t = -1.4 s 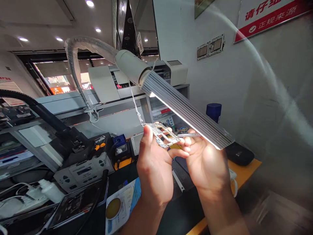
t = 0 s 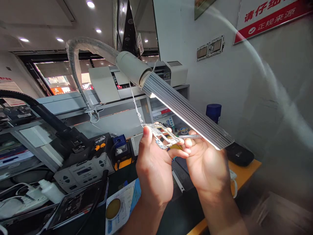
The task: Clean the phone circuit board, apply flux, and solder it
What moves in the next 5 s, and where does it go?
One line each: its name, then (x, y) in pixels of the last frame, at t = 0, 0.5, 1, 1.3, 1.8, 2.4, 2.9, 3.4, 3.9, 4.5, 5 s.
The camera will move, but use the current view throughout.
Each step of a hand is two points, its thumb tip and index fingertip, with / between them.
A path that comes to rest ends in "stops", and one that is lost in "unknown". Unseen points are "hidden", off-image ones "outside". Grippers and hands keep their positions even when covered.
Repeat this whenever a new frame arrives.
phone circuit board: (162, 135) (163, 135) (163, 136) (163, 136) (163, 136) (142, 168) (121, 185) (111, 191) (132, 187) (125, 203) (125, 203)
metal tweezers: (189, 136) (189, 137) (190, 138) (190, 138) (190, 138) (206, 175) (143, 162) (136, 165) (147, 163) (146, 167) hidden
small round flux tin: (113, 209) (113, 209) (113, 209) (113, 209) (113, 209) (113, 209) (113, 209) (113, 209) (113, 209) (63, 220) (82, 217)
left hand: (148, 125)/(169, 128) (147, 126)/(168, 130) (146, 126)/(169, 129) (147, 126)/(169, 128) (147, 127)/(169, 130) (134, 159)/(147, 157) (117, 175)/(131, 171) (113, 177)/(129, 174) (115, 212)/(113, 183) (113, 204)/(113, 181) (126, 202)/(120, 181)
right hand: (202, 129)/(197, 135) (203, 129)/(200, 135) (204, 129)/(200, 134) (204, 129)/(200, 134) (206, 129)/(200, 133) (207, 162)/(205, 169) (138, 169)/(139, 173) (131, 173)/(138, 178) (141, 171)/(148, 176) (145, 177)/(148, 173) (162, 176)/(163, 168)

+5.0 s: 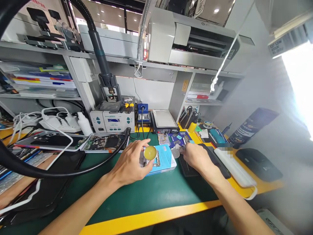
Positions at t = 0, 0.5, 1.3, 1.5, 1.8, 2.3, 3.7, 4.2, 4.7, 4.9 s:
small round flux tin: (150, 153) (150, 155) (148, 153) (149, 153) (151, 151) (145, 147) hidden (123, 104) (126, 99) (127, 103)
left hand: (152, 160)/(151, 141) (152, 162)/(153, 142) (151, 162)/(147, 139) (151, 161)/(145, 139) (151, 159)/(149, 144) (147, 153)/(145, 140) (133, 147)/(137, 142) unknown
right hand: (180, 153)/(181, 148) (170, 154)/(169, 148) (147, 157)/(149, 154) (148, 157)/(150, 153) (151, 155)/(151, 157) (146, 147)/(147, 151) unknown

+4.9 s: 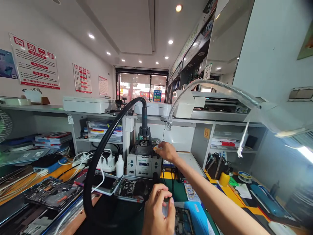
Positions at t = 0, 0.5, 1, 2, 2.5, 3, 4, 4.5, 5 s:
phone circuit board: (182, 221) (182, 221) (187, 219) (184, 202) (187, 201) (186, 201) (187, 201) (189, 200) (188, 203)
left hand: (169, 199)/(173, 199) (169, 198)/(171, 199) (181, 233)/(182, 208) (178, 216)/(181, 193) (179, 223)/(182, 194) (182, 227)/(182, 190) (179, 228)/(181, 191) (178, 228)/(181, 191) (184, 205)/(185, 207)
right hand: (156, 151)/(158, 147) (157, 152)/(158, 147) (212, 173)/(212, 169) (192, 226)/(184, 190) (193, 226)/(187, 194) (194, 225)/(188, 195) (194, 226)/(188, 194) (196, 228)/(189, 192) (191, 234)/(182, 196)

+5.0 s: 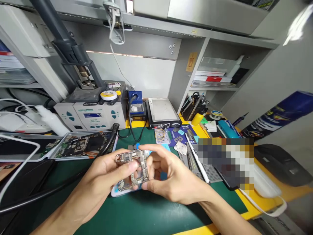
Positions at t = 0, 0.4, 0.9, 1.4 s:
phone circuit board: (133, 167) (121, 160) (126, 168) (158, 151)
metal tweezers: hidden (193, 167) (188, 159) (216, 171)
left hand: (138, 161)/(142, 161) (132, 154)/(132, 154) (138, 162)/(133, 166) (163, 145)/(164, 138)
right hand: (144, 190)/(139, 149) (186, 143)/(185, 151) (187, 163)/(189, 160) (212, 170)/(202, 165)

